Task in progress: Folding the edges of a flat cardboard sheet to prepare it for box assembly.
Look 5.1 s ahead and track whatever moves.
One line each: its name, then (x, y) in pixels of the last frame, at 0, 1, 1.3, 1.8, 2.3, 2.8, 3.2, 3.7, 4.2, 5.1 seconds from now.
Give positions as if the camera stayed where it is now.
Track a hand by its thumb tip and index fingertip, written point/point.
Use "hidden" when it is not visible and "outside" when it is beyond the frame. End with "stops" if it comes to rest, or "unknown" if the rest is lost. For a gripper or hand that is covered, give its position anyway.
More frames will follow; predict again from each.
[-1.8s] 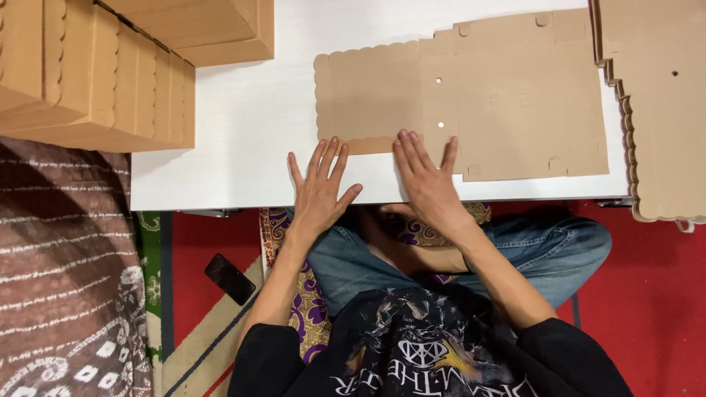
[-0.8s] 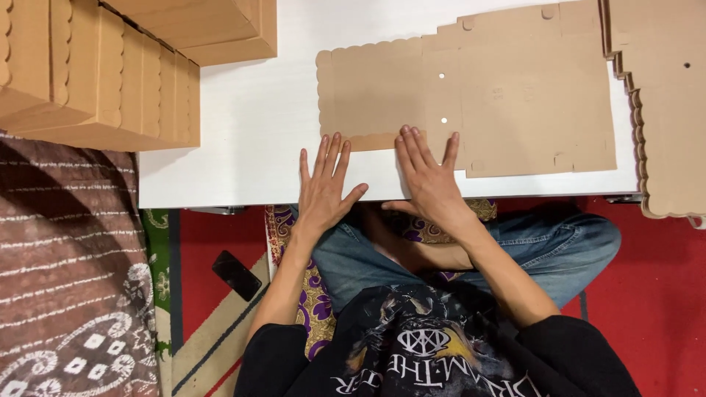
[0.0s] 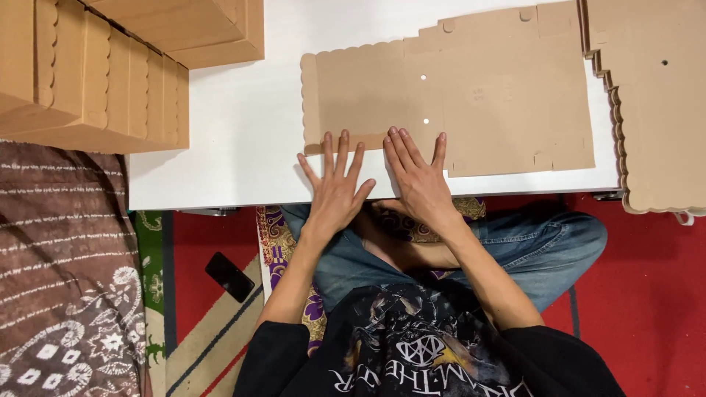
left hand: (375, 179)/(363, 143) (343, 173)/(331, 141) (341, 173)/(333, 141) (379, 174)/(375, 140) (351, 168)/(345, 136) (343, 168)/(338, 138) (347, 170)/(338, 137) (393, 179)/(387, 145) (349, 176)/(341, 145) (342, 174)/(331, 142)
right hand: (383, 206)/(384, 138) (320, 191)/(330, 141) (354, 183)/(375, 136) (371, 206)/(386, 138) (370, 206)/(383, 139) (337, 216)/(336, 147) (367, 210)/(378, 144) (389, 208)/(389, 143) (382, 207)/(387, 142) (349, 210)/(361, 143)

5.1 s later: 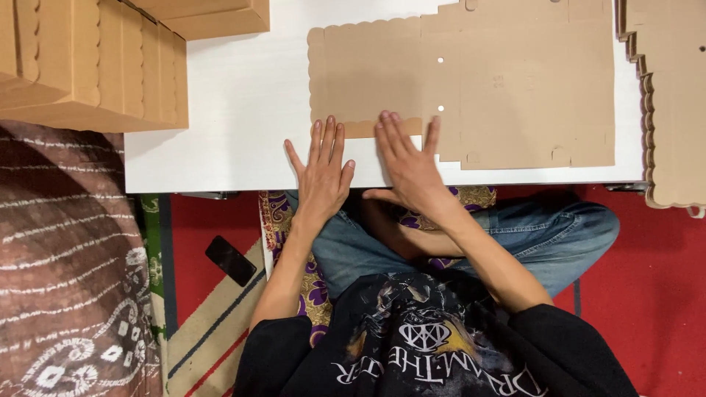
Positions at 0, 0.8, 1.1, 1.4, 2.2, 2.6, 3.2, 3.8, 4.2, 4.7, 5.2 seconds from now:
left hand: (353, 160)/(342, 125) (379, 166)/(373, 130) (349, 163)/(339, 127) (351, 163)/(337, 126) (376, 161)/(362, 125) (386, 165)/(382, 129) (350, 162)/(345, 126) (350, 163)/(342, 126) (386, 164)/(382, 128) (364, 167)/(358, 134) (346, 166)/(338, 130)
right hand: (360, 198)/(374, 127) (391, 196)/(397, 127) (385, 196)/(395, 126) (359, 200)/(364, 129) (389, 196)/(399, 126) (394, 196)/(398, 127) (368, 199)/(379, 130) (369, 198)/(382, 131) (390, 194)/(399, 129) (388, 194)/(399, 129) (356, 200)/(361, 134)

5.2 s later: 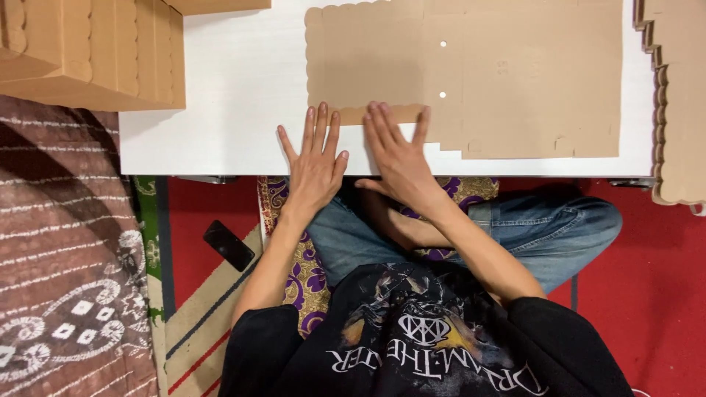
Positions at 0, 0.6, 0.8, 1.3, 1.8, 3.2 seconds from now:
left hand: (347, 151)/(339, 113) (346, 150)/(337, 113) (376, 150)/(366, 113) (376, 151)/(370, 111) (358, 145)/(349, 106) (405, 150)/(397, 112)
right hand: (356, 186)/(363, 117) (383, 183)/(399, 113) (387, 186)/(403, 116) (391, 184)/(407, 114) (372, 183)/(392, 114) (397, 184)/(412, 113)

